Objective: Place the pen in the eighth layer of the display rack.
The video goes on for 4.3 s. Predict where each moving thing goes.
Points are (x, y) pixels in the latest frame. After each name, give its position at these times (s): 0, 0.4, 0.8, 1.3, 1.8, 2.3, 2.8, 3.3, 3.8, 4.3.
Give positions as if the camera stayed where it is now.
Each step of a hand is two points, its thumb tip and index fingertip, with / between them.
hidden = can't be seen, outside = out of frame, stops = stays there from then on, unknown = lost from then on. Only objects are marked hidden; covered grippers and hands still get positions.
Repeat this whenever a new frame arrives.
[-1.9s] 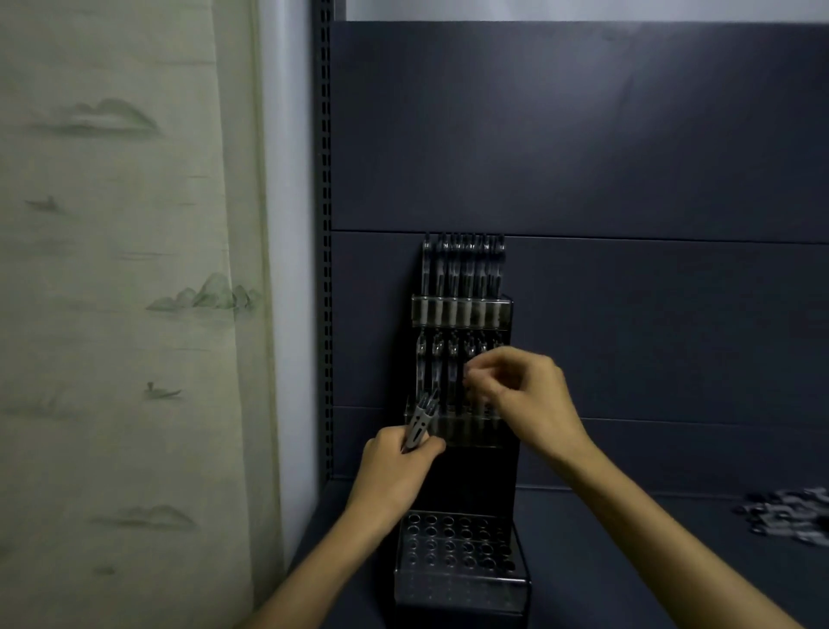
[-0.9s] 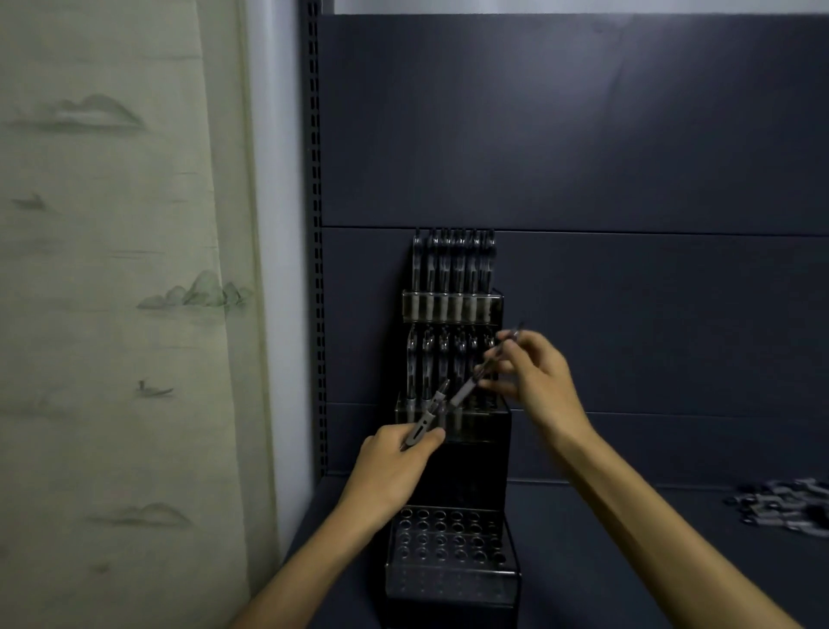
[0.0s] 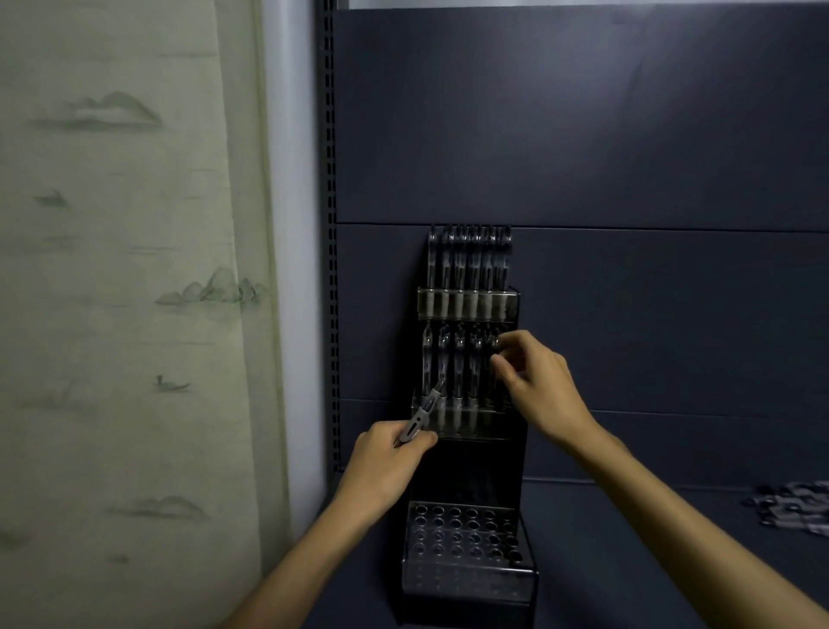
bunch of grey gel pens: (418, 416) (428, 418) (439, 417) (432, 427) (440, 430) hidden hidden hidden hidden hidden
grey gel pen: hidden hidden hidden (480, 421) (486, 452) (538, 334) (522, 343) (516, 355) (510, 384) hidden
grey gel pen: hidden hidden hidden hidden hidden (423, 410) (423, 413) (431, 423) stops
left hand: (434, 429)/(407, 452) (443, 431)/(419, 456) (455, 433)/(433, 455) (456, 433)/(460, 436) (458, 449)/(449, 458) (438, 429)/(420, 441) (441, 430)/(422, 441) (446, 442)/(429, 454) (446, 446)/(427, 457) (446, 447)/(436, 459)
right hand: (494, 354)/(496, 340) (493, 363)/(496, 355) (473, 395)/(463, 381) (493, 414)/(492, 413) (473, 447)/(471, 441) (534, 334)/(538, 338) (519, 340)/(521, 343) (511, 352)/(517, 352) (504, 382)/(512, 385) (472, 398)/(461, 380)

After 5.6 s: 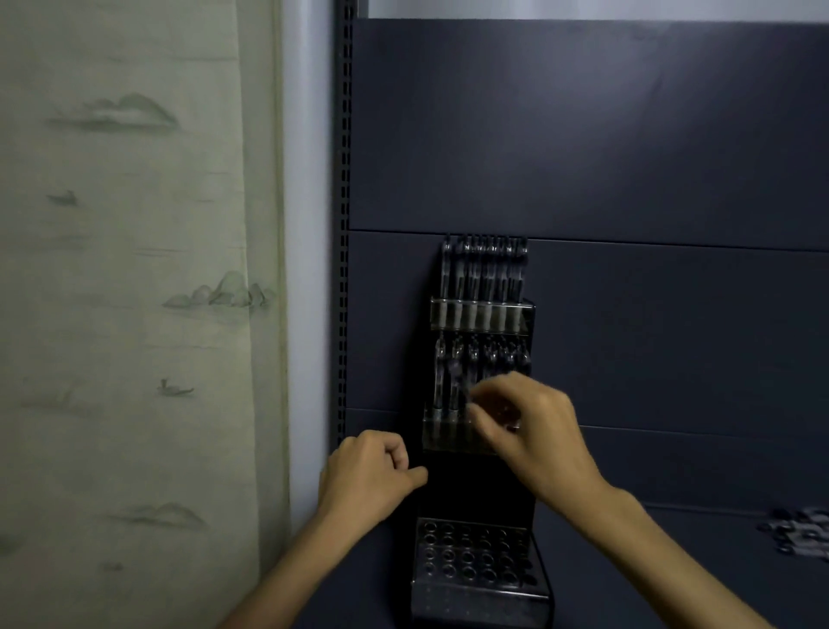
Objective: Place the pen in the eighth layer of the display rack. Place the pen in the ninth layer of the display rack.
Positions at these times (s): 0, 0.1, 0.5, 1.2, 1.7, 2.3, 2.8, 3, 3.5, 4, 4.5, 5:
grey gel pen: (462, 396) (470, 374) (451, 359) (443, 371) (439, 385) (440, 401) (439, 395) (439, 395) hidden hidden hidden hidden
left hand: (426, 466)/(399, 477) (430, 465)/(404, 476) (436, 460)/(412, 479) (438, 459)/(419, 473) (435, 463)/(416, 478) (437, 475)/(415, 489) (600, 508)/(595, 482) (693, 526)/(678, 497) (766, 538)/(745, 510) outside outside outside
right hand: (471, 408)/(472, 399) (467, 377)/(472, 372) (446, 358)/(455, 357) (436, 365)/(446, 365) (435, 373)/(444, 373) (442, 404)/(448, 395) (619, 480)/(622, 465) (700, 521)/(697, 510) (775, 545)/(760, 532) outside outside outside

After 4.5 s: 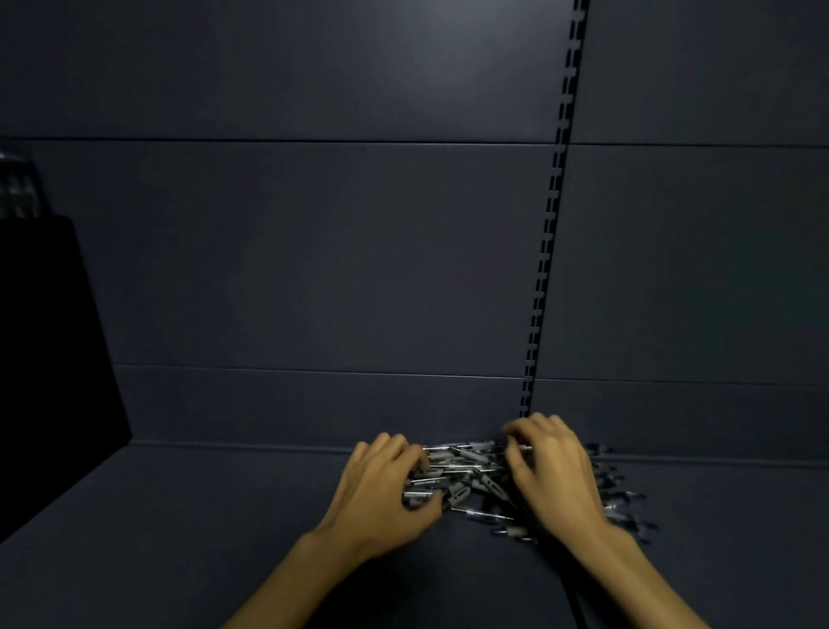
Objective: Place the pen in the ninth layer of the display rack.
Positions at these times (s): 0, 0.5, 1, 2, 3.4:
bunch of grey gel pens: hidden (444, 483) (422, 494) (421, 501) (454, 429)
left hand: (445, 492)/(429, 474) (465, 498)/(446, 475) (403, 486)/(401, 481) (428, 528)/(403, 507) (490, 464)/(461, 483)
right hand: (512, 448)/(507, 442) (507, 470)/(503, 459) (508, 473)/(505, 464) (507, 476)/(503, 469) (508, 353)/(487, 325)

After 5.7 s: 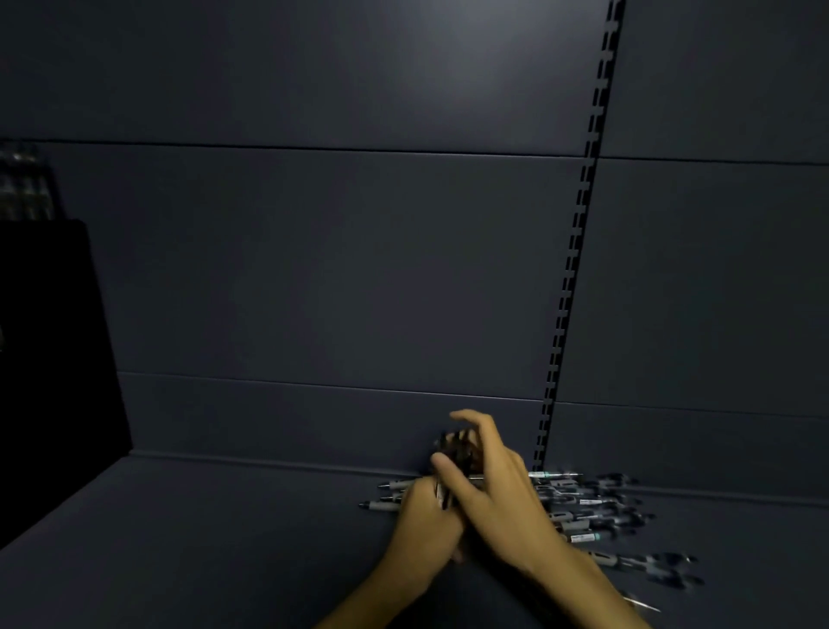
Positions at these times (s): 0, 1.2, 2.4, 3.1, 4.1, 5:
bunch of grey gel pens: (452, 469) (207, 417) outside outside outside outside
left hand: (467, 484)/(480, 490) (216, 444)/(193, 461) outside outside outside outside
right hand: (435, 455)/(446, 418) (203, 413)/(208, 433) outside outside outside outside

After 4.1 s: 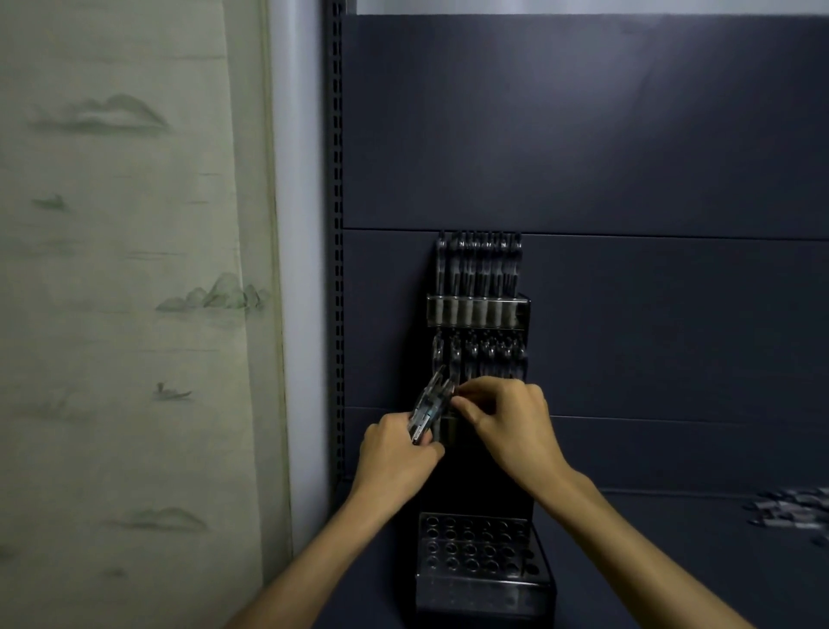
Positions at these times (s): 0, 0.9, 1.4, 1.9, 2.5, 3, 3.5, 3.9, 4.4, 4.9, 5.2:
bunch of grey gel pens: (429, 409) (442, 407) (423, 400) (427, 408) (439, 409) (450, 409) (454, 418) (437, 411) (435, 409) (440, 414) (443, 418)
grey gel pen: hidden (470, 390) (486, 355) (470, 394) hidden hidden hidden hidden hidden hidden hidden
grey gel pen: hidden hidden hidden hidden hidden hidden (501, 381) (509, 355) (499, 361) (493, 380) (488, 392)
left hand: (432, 448)/(423, 453) (460, 424)/(446, 452) (435, 426)/(412, 449) (437, 430)/(413, 459) (449, 430)/(433, 456) (452, 429)/(444, 456) (463, 435)/(449, 460) (445, 432)/(430, 457) (444, 428)/(428, 453) (449, 434)/(433, 460) (454, 437)/(440, 461)
right hand: (457, 394)/(455, 385) (461, 403)/(461, 406) (484, 354)/(485, 350) (465, 390)/(469, 387) (478, 392)/(470, 387) (462, 404)/(462, 404) (497, 382)/(497, 384) (510, 351)/(510, 339) (500, 357)/(501, 335) (494, 377)/(497, 361) (492, 385)/(493, 370)

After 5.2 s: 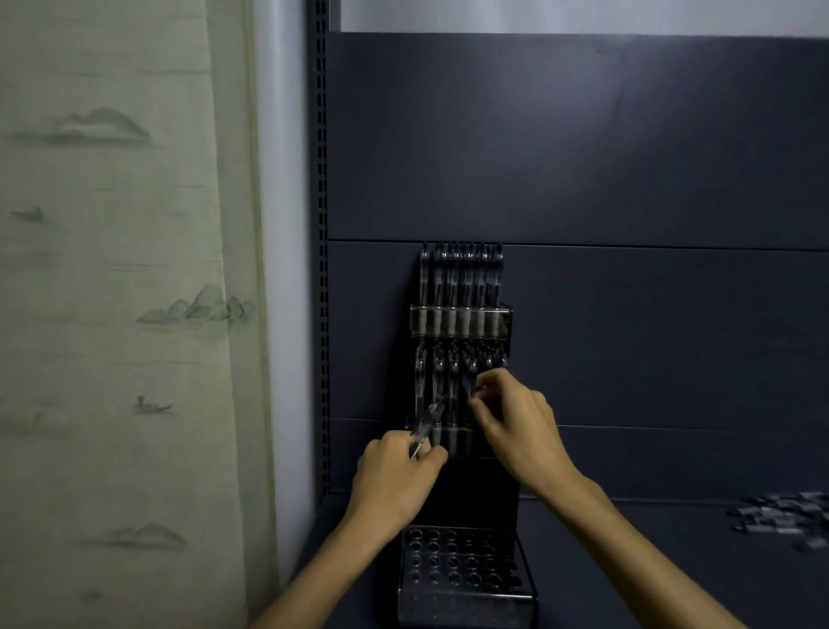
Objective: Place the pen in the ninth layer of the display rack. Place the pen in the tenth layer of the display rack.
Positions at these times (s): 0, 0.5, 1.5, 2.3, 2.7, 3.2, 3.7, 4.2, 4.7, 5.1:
grey gel pen: hidden (440, 439) (505, 370) (493, 405) hidden hidden hidden hidden hidden hidden
left hand: (437, 448)/(422, 473) (453, 454)/(450, 473) (437, 465)/(413, 483) (451, 479)/(431, 491) (579, 507)/(581, 486) (758, 530)/(739, 491) outside/(826, 527) outside outside outside
right hand: (474, 395)/(475, 380) (439, 442)/(446, 450) (503, 368)/(503, 361) (492, 412)/(497, 400) (599, 476)/(598, 462) (748, 529)/(740, 522) outside outside outside outside

